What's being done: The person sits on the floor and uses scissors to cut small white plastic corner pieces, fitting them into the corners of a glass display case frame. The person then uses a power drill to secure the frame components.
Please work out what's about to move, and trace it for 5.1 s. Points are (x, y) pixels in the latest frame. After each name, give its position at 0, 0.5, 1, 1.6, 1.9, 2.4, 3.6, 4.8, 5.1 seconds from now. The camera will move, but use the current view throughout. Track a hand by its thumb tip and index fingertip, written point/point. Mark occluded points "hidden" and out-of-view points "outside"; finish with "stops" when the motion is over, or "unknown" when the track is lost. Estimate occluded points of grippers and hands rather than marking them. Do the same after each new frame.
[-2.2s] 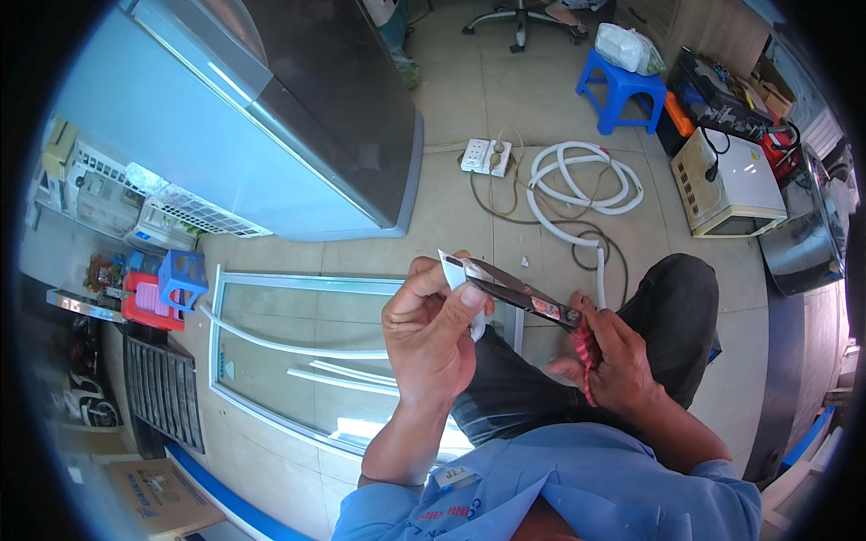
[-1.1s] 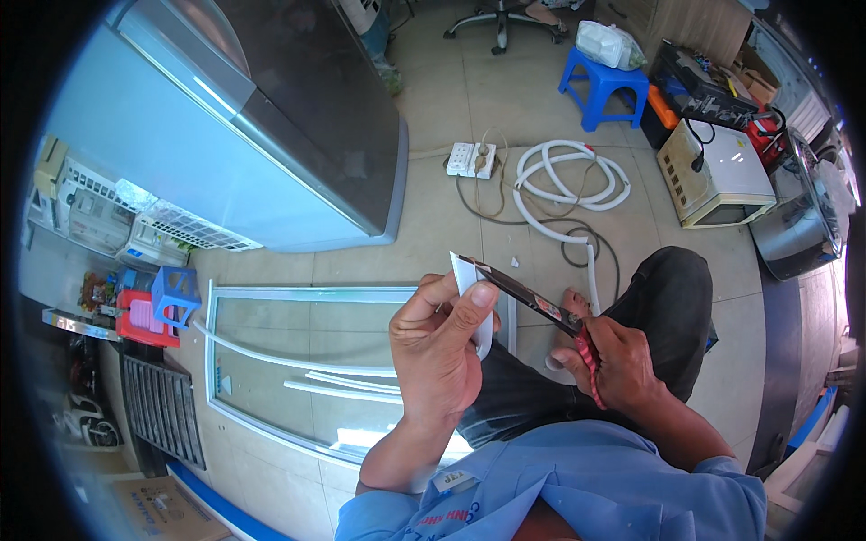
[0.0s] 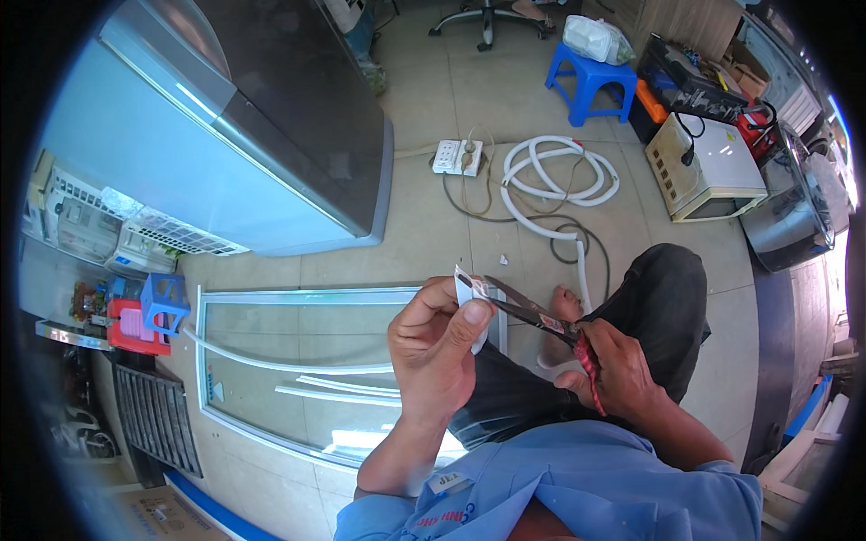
red-handled scissors: (563, 331) (562, 331) (570, 322) (568, 325) (568, 324) (572, 321) (578, 311) (573, 313) (586, 327)
long white gasket strip: (368, 369) (368, 366) (370, 364) (371, 355) (369, 351) (379, 351) (376, 357) (382, 362) (371, 358)
left hand: (469, 308)/(469, 287) (474, 325)/(471, 298) (471, 316)/(462, 287) (480, 320)/(458, 286) (470, 321)/(460, 294) (483, 312)/(474, 283) (454, 299)/(465, 275) (478, 302)/(482, 282) (493, 310)/(474, 274)
right hand: (552, 387)/(584, 329) (548, 388)/(583, 337) (552, 381)/(588, 325) (555, 379)/(590, 327) (561, 375)/(595, 318) (571, 364)/(596, 297) (580, 349)/(609, 312) (562, 357)/(593, 343) (582, 368)/(616, 351)

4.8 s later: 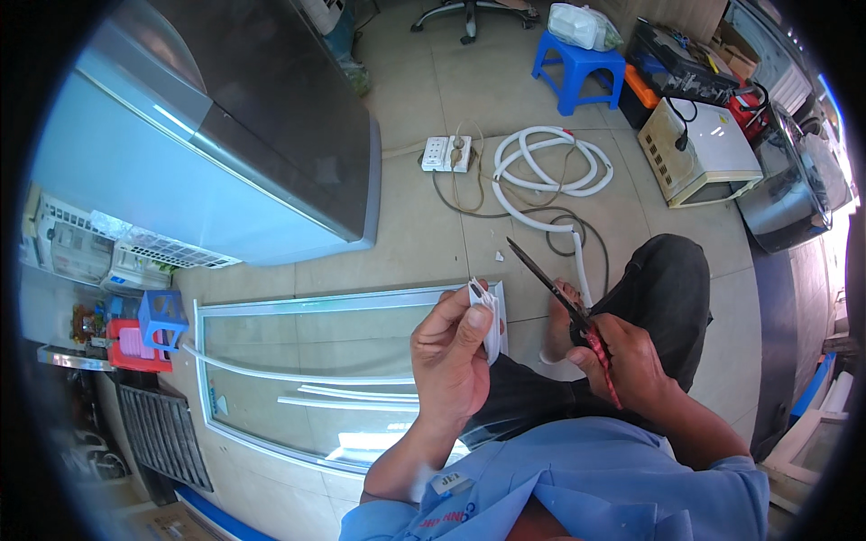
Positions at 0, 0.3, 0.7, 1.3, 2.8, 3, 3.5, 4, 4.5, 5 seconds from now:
red-handled scissors: (574, 314) (589, 327) (695, 310) (694, 306) (520, 267) (512, 255) stops
long white gasket strip: (379, 380) (367, 377) (388, 376) (396, 375) (355, 363) (358, 366) (385, 375) (363, 407) (338, 376) (426, 386)
left hand: (474, 312)/(477, 290) (491, 320)/(468, 283) (533, 338)/(522, 301) (539, 347)/(537, 313) (482, 288)/(484, 272) (502, 288)/(499, 264) (545, 316)/(519, 302) (566, 371)/(569, 316) (465, 380)/(460, 324) (624, 346)/(629, 339)
right hand: (565, 359)/(596, 343) (586, 369)/(620, 350) (730, 319)/(742, 292) (747, 308)/(756, 275) (521, 289)/(531, 287) (506, 290)/(511, 289) (589, 321)/(581, 302) (595, 359)/(590, 345) (660, 314)/(652, 316) (669, 314)/(660, 283)

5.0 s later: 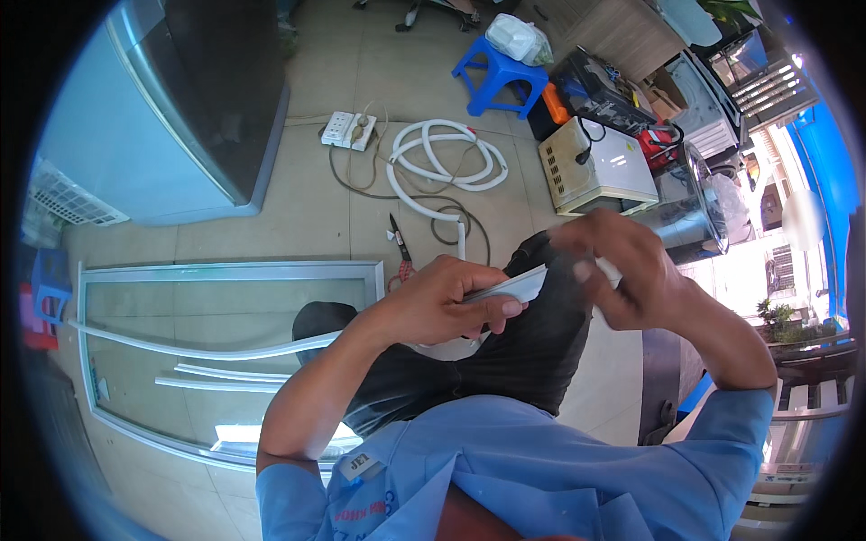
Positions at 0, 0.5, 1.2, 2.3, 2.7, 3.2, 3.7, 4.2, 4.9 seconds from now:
long white gasket strip: (304, 345) (259, 326) (154, 350) (222, 354) (231, 349) (195, 354) (185, 308) (191, 318) (200, 309)
left hand: (514, 310)/(518, 309) (347, 327)/(339, 312) (128, 370)/(125, 358) (361, 278)/(358, 276) (356, 281)/(358, 265) (320, 305)/(319, 291) (219, 262)/(215, 272) (227, 274)/(212, 277) (351, 278)/(364, 262)
right hand: (563, 278)/(555, 248) (550, 204)/(543, 212) (375, 274)/(374, 280) (394, 273)/(391, 282) (372, 292)/(382, 279) (354, 273)/(356, 268) (363, 270)/(366, 270) (363, 271)/(369, 266) (381, 276)/(387, 277)

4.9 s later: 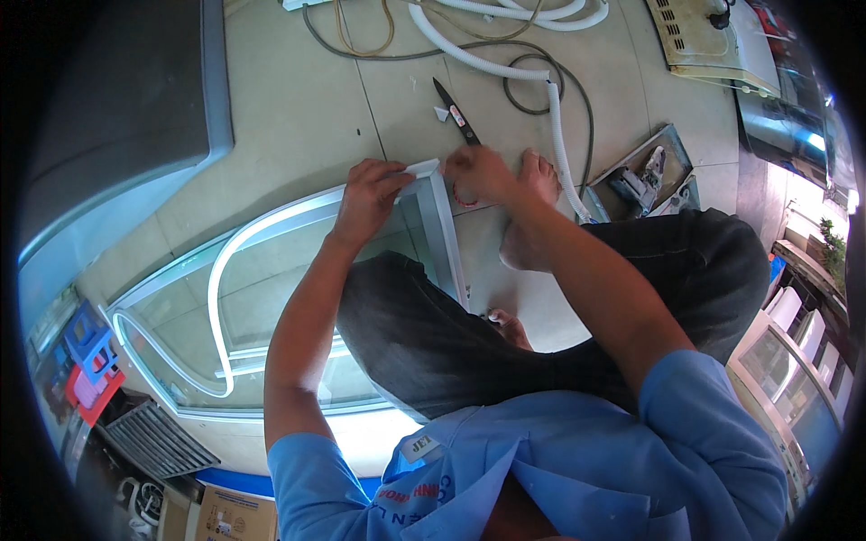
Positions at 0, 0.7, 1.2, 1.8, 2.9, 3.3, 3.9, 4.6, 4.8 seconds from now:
red-handled scissors: (468, 134) (468, 134) (468, 134) (468, 134) (468, 134) (468, 134) (468, 134) (487, 143) (495, 144)
left hand: (397, 190)/(411, 166) (403, 186)/(421, 163) (405, 186)/(426, 165) (417, 179)/(429, 163) (426, 168)/(427, 161) (426, 169)/(429, 160) (424, 166)/(423, 159) (418, 160)/(411, 156) (415, 159)/(410, 154)
right hand: (439, 174)/(448, 170) (434, 194)/(444, 182) (434, 198)/(442, 172) (439, 185)/(442, 172) (443, 178)/(443, 174) (443, 175)/(443, 176) (436, 181)/(442, 173) (468, 173)/(480, 155) (474, 169)/(483, 147)

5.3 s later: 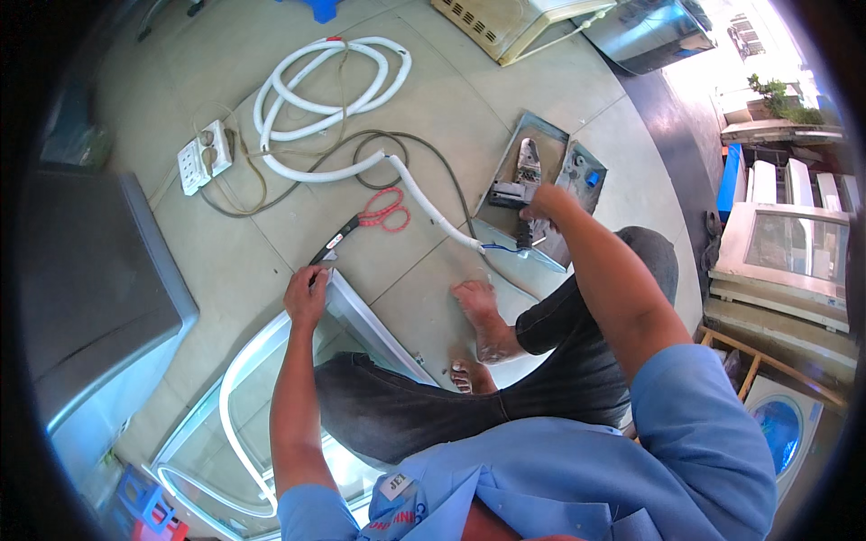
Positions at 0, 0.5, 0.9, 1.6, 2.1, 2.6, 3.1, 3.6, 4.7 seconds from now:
long white gasket strip: (230, 433) (245, 450) stops
short white gasket strip: (377, 331) (377, 331) (377, 331) (338, 285) (380, 324) (374, 313) (363, 322) (348, 321) (365, 322)
grey corded power tool: (521, 192) (521, 185) (534, 141) outside outside outside outside (349, 48) (358, 112)
coiled white sleeved cable: (332, 93) (332, 93) (332, 93) (321, 89) (324, 95) (320, 102) (321, 110) (317, 109) (327, 99)
left hand: (323, 272)/(320, 271) (310, 264)/(317, 261) (319, 268)/(306, 265) (362, 277)/(343, 282) (358, 282)/(347, 283) (344, 260)/(339, 262) (333, 272)/(319, 279) (326, 289)/(316, 291) (394, 286)/(380, 283)
right hand: (523, 213)/(538, 211) (517, 219)/(529, 217) (539, 152)/(544, 158) (561, 3)/outside (469, 8)/outside (575, 40)/(579, 23) (616, 20)/(620, 8) (435, 50)/(423, 16) (413, 116)/(411, 97)

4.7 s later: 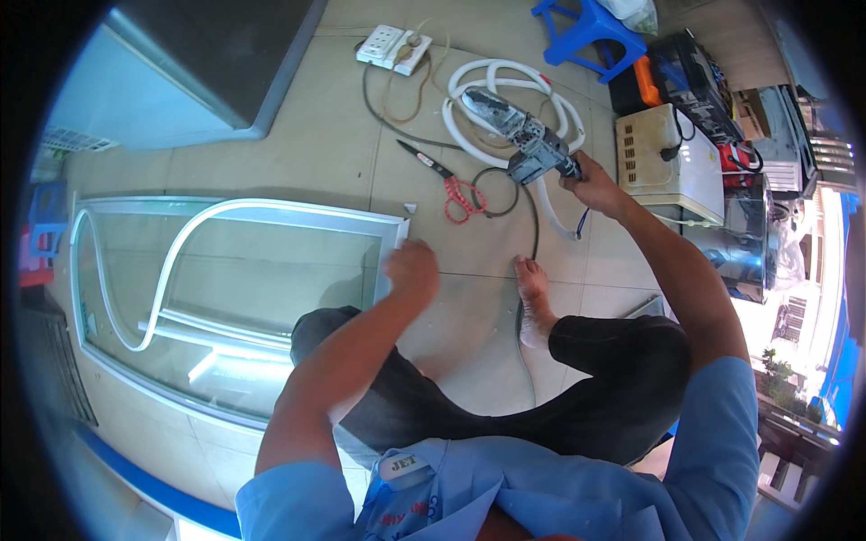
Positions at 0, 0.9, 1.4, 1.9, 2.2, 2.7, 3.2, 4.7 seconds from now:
short white gasket strip: (386, 277) (384, 307) (386, 321) (379, 343) (380, 341) (383, 338) (381, 347) (381, 347)
grey corded power tool: (530, 142) (457, 174) (430, 213) (430, 140) (413, 160) (415, 160) (396, 241) (439, 282)
left hand: (426, 275)/(417, 263) (388, 295)/(392, 289) (397, 295)/(386, 294) (401, 254)/(384, 240) (399, 248)/(391, 228) (400, 241)/(389, 228) (507, 258)/(479, 255) (481, 280)/(472, 280)
right hand: (560, 180)/(567, 168) (498, 209)/(499, 189) (473, 244)/(464, 219) (462, 187)/(466, 167) (452, 199)/(453, 174) (458, 203)/(455, 176) (444, 265)/(445, 240) (492, 230)/(480, 226)

